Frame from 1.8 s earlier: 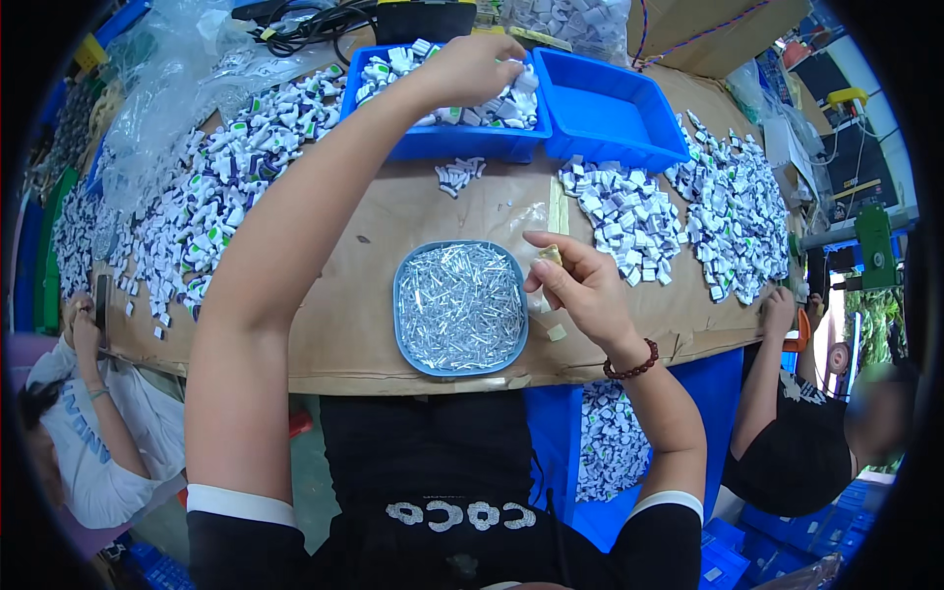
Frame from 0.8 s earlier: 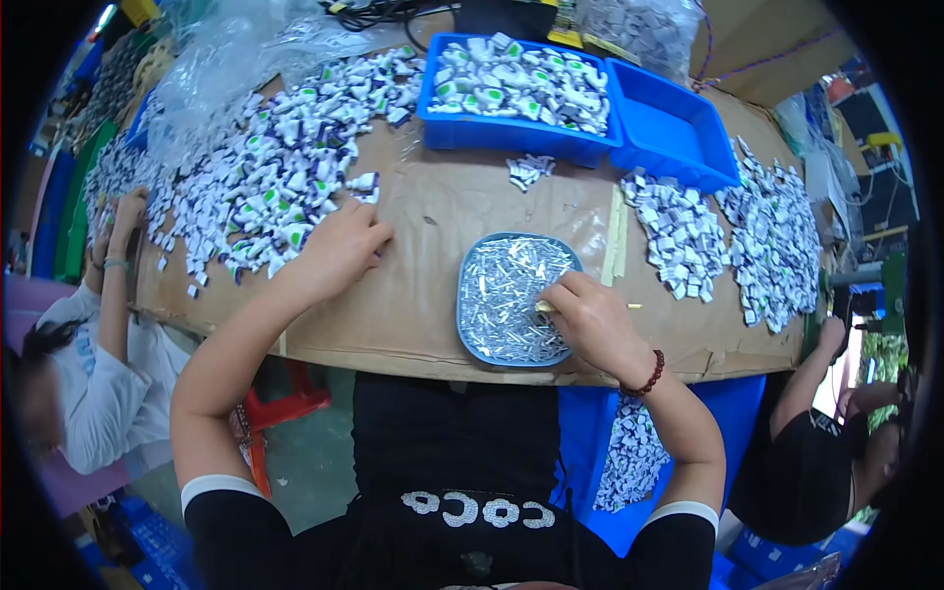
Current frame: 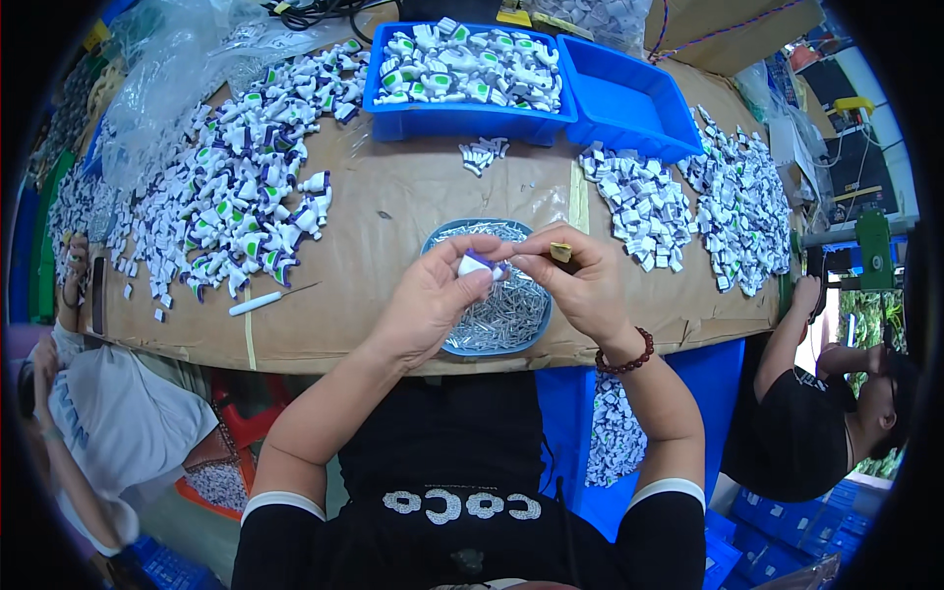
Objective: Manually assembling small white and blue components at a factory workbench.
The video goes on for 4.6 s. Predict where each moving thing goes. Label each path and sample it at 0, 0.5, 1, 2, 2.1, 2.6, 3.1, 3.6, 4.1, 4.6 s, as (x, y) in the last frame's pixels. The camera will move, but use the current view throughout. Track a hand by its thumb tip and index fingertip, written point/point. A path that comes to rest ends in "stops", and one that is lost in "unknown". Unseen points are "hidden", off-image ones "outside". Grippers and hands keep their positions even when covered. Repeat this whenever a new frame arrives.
small hand tool with yellow taped head: (562, 254) (562, 271) (544, 265) (485, 167) (508, 168) (550, 232) (552, 274) (546, 281) (525, 305) (542, 285)
white and purple plastic body: (475, 265) (486, 261) (479, 262) (433, 236) (433, 236) (478, 252) (485, 266) (493, 267) (493, 267) (504, 274)
narrow white plastic finger piece: hidden hidden hidden hidden (484, 174) (500, 242) (503, 267) (512, 273) hidden hidden
left hand: (491, 276)/(496, 239) (482, 268)/(484, 249) (486, 270)/(485, 246) (438, 242)/(443, 226) (439, 241)/(446, 227) (472, 249)/(486, 241) (477, 261)/(489, 262) (492, 268)/(497, 259) (488, 262)/(496, 257) (506, 307)/(517, 282)
right hand: (523, 263)/(519, 254) (528, 269)/(524, 258) (516, 268)/(516, 258) (490, 176)/(491, 169) (497, 187)/(497, 180) (515, 249)/(504, 238) (526, 278)/(515, 268) (528, 283)/(515, 265) (534, 286)/(515, 265) (541, 290)/(527, 272)

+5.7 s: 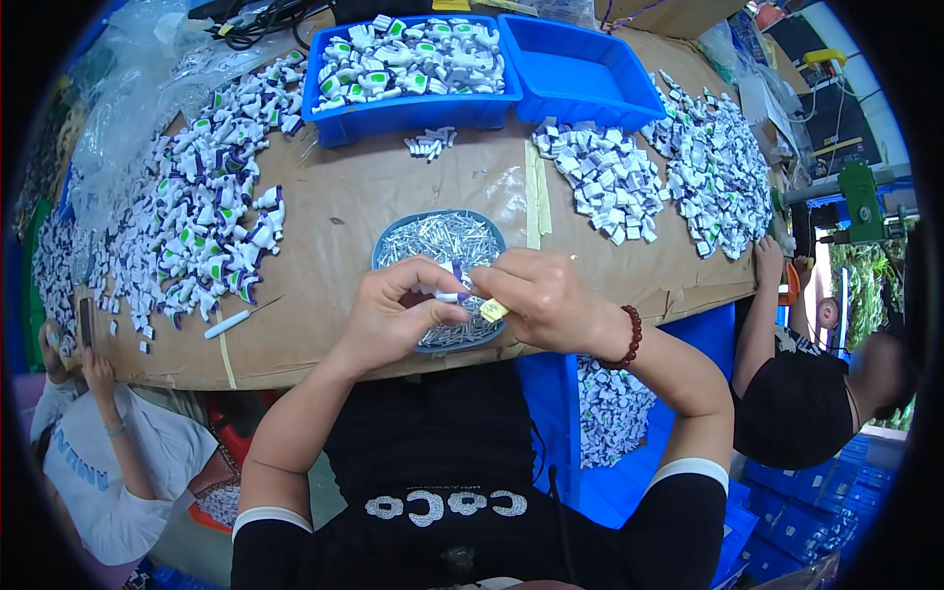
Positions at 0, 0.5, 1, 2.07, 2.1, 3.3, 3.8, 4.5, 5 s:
small hand tool with yellow taped head: (493, 310) (486, 316) (594, 182) (527, 242) (527, 243) (516, 266) (494, 258) (462, 309) (450, 297)
white and purple plastic body: (451, 288) (452, 284) (423, 277) (443, 281) (443, 281) (444, 280) (423, 268) (445, 292) (440, 286)
narrow white plastic finger piece: hidden hidden (459, 271) (473, 282) (472, 281) (461, 303) hidden hidden hidden
ridged white and purple plastic block: hidden hidden hidden (474, 247) (474, 247) (468, 273) hidden hidden hidden
left hand: (458, 311)/(457, 295) (459, 292)/(460, 281) (433, 291)/(424, 263) (435, 277)/(448, 266) (436, 277)/(448, 266) (453, 291)/(449, 271) (426, 269)/(440, 279) (431, 267)/(452, 301) (432, 263)/(446, 286)
right hand: (499, 299)/(489, 290) (500, 305)/(485, 283) (607, 197)/(596, 183) (481, 256)/(475, 236) (482, 255)/(476, 237) (479, 279)/(481, 272) (489, 276)/(466, 231) (452, 330)/(431, 250) (446, 313)/(426, 249)

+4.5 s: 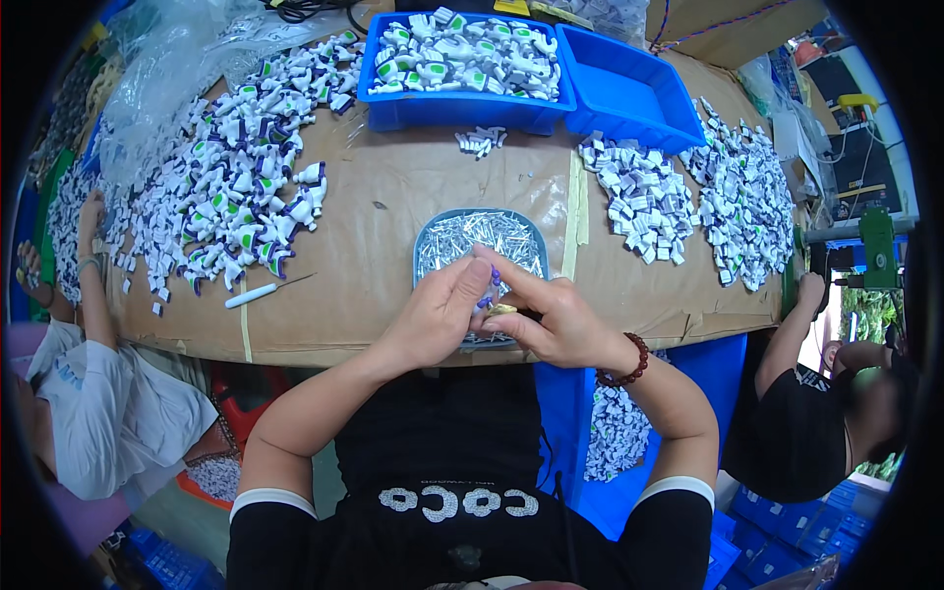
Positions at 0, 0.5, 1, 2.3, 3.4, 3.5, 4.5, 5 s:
small hand tool with yellow taped head: (504, 308) (492, 295) (553, 253) (515, 291) (526, 260) (528, 258) (519, 280) (518, 253)
white and purple plastic body: hidden hidden hidden hidden (378, 236) (382, 239) (457, 265) (455, 248)
left hand: (479, 263)/(491, 299) (478, 259)/(485, 284) (501, 84)/(507, 66) (365, 77)/(369, 64) (381, 251)/(389, 225) (391, 255)/(399, 229) (459, 272)/(463, 251) (470, 257)/(472, 231)
right hand: (492, 327)/(481, 246) (485, 310)/(474, 244) (543, 266)/(534, 229) (523, 297)/(513, 278) (524, 270)/(517, 254) (522, 266)/(515, 250) (489, 289)/(488, 275) (488, 262)/(488, 210)

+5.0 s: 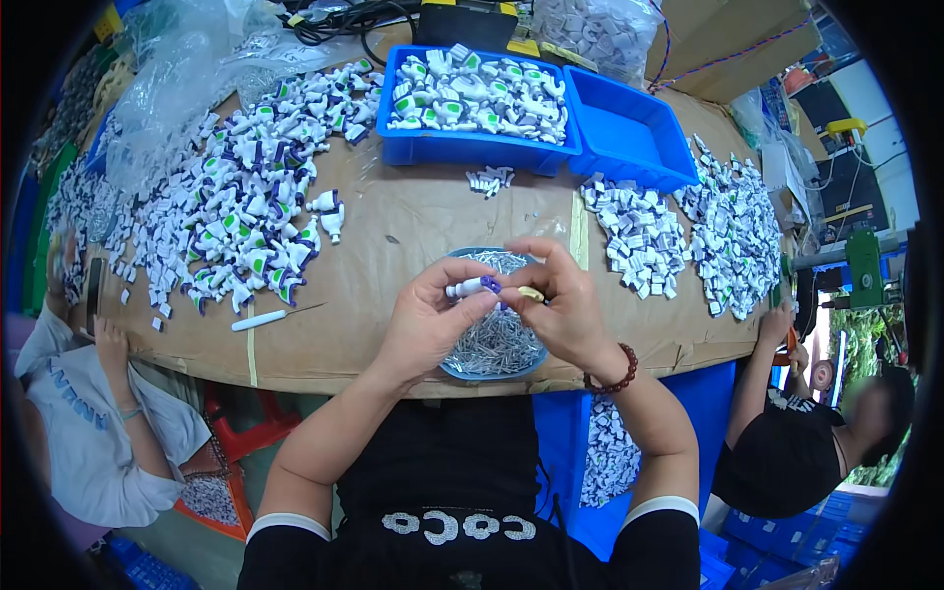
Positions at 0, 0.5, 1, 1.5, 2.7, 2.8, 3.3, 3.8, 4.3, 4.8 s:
small hand tool with yellow taped head: (531, 294) (488, 195) (543, 251) (545, 275) (535, 323) (533, 329) (533, 349) (527, 352) (607, 259) (593, 261)
white and purple plastic body: (474, 288) (437, 253) (476, 267) (485, 281) (496, 307) (494, 310) (487, 317) (503, 313) (497, 308) (500, 304)
narrow white plastic finger piece: hidden hidden (501, 256) (508, 272) hidden hidden hidden hidden (523, 315) (530, 309)
left hand: (488, 297)/(489, 272) (437, 253)/(448, 234) (474, 269)/(480, 255) (484, 284)/(491, 267) (505, 336)/(511, 313) (502, 337)/(506, 319) (494, 331)/(499, 319) (493, 312)/(500, 302) (495, 304)/(504, 291) (498, 305)/(507, 286)
right hand: (503, 301)/(505, 253) (506, 195)/(498, 186) (514, 266)/(511, 252) (522, 284)/(514, 270) (538, 316)/(525, 301) (539, 322)/(524, 306) (535, 336)/(522, 320) (534, 337)/(525, 314) (613, 264)/(611, 260) (587, 273)/(594, 263)

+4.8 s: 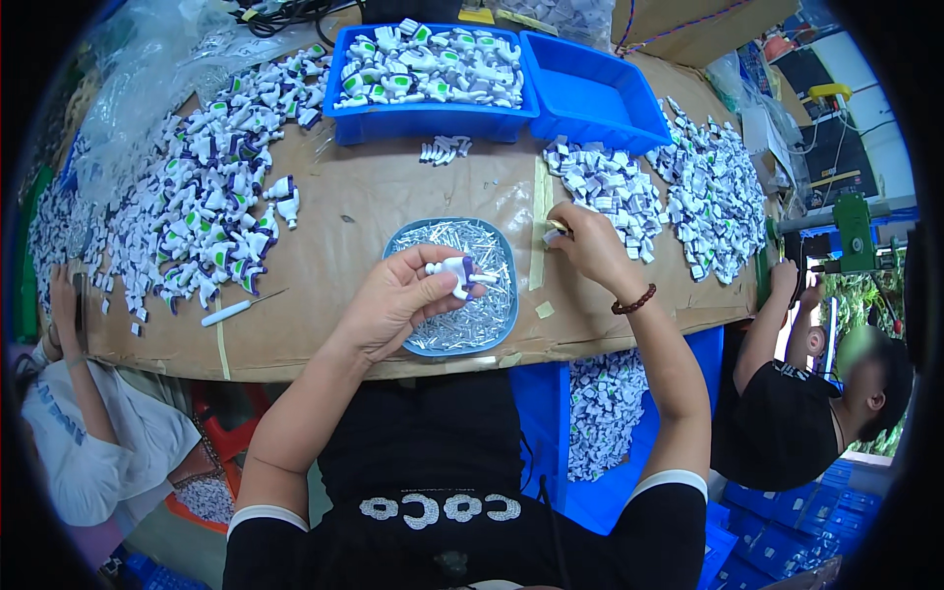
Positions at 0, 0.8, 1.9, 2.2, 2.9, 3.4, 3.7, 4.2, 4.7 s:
small hand tool with yellow taped head: (558, 226) (539, 241) (529, 268) (522, 271) (471, 300) (463, 304) (469, 264) (542, 241) (531, 254)
white and purple plastic body: (451, 274) (452, 268) (462, 278) (457, 283) (453, 277) (451, 289) (460, 251) hidden hidden
narrow white plastic finger piece: (484, 277) (483, 273) (475, 303) hidden hidden hidden hidden hidden hidden
ridged white and purple plastic block: (552, 236) (487, 252) (488, 272) (483, 272) hidden hidden hidden hidden hidden
left hand: (448, 274)/(459, 255) (449, 269)/(457, 253) (466, 292)/(466, 272) (465, 298)/(459, 278) (440, 250)/(466, 283) (448, 273)/(469, 293) (455, 228)/(469, 250) (523, 92)/(528, 88) (483, 75)/(498, 62)
right hand: (552, 238)/(558, 227) (497, 261)/(496, 247) (497, 280)/(497, 273) (494, 281)/(492, 273) (476, 315)/(458, 249) (468, 313)/(447, 269) (470, 278)/(461, 233) (539, 254)/(526, 238) (523, 273)/(516, 250)

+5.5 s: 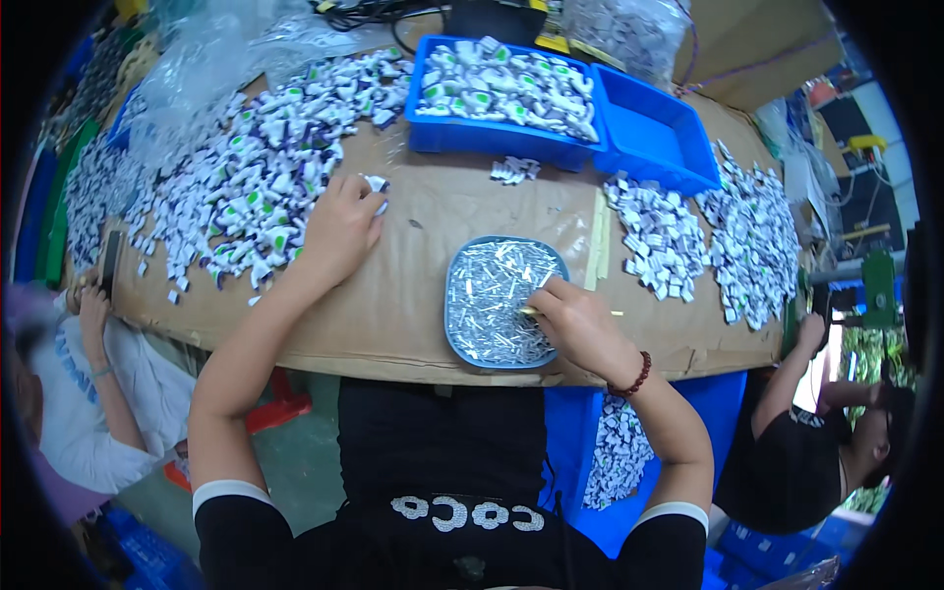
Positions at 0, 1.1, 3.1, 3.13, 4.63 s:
small hand tool with yellow taped head: (529, 310) (583, 279) (508, 191) (510, 192) (549, 306)
white and purple plastic body: hidden (512, 296) (468, 231) (466, 231) (514, 287)
white and purple plastic body: (375, 184) (413, 226) stops
left hand: (377, 220)/(382, 201) (513, 305)/(526, 288) (473, 244)/(473, 230) (472, 244)/(472, 230) (506, 289)/(513, 274)
right hand: (545, 317)/(541, 312) (547, 288)/(545, 275) (527, 192)/(527, 188) (529, 193)/(528, 188) (552, 309)/(542, 289)

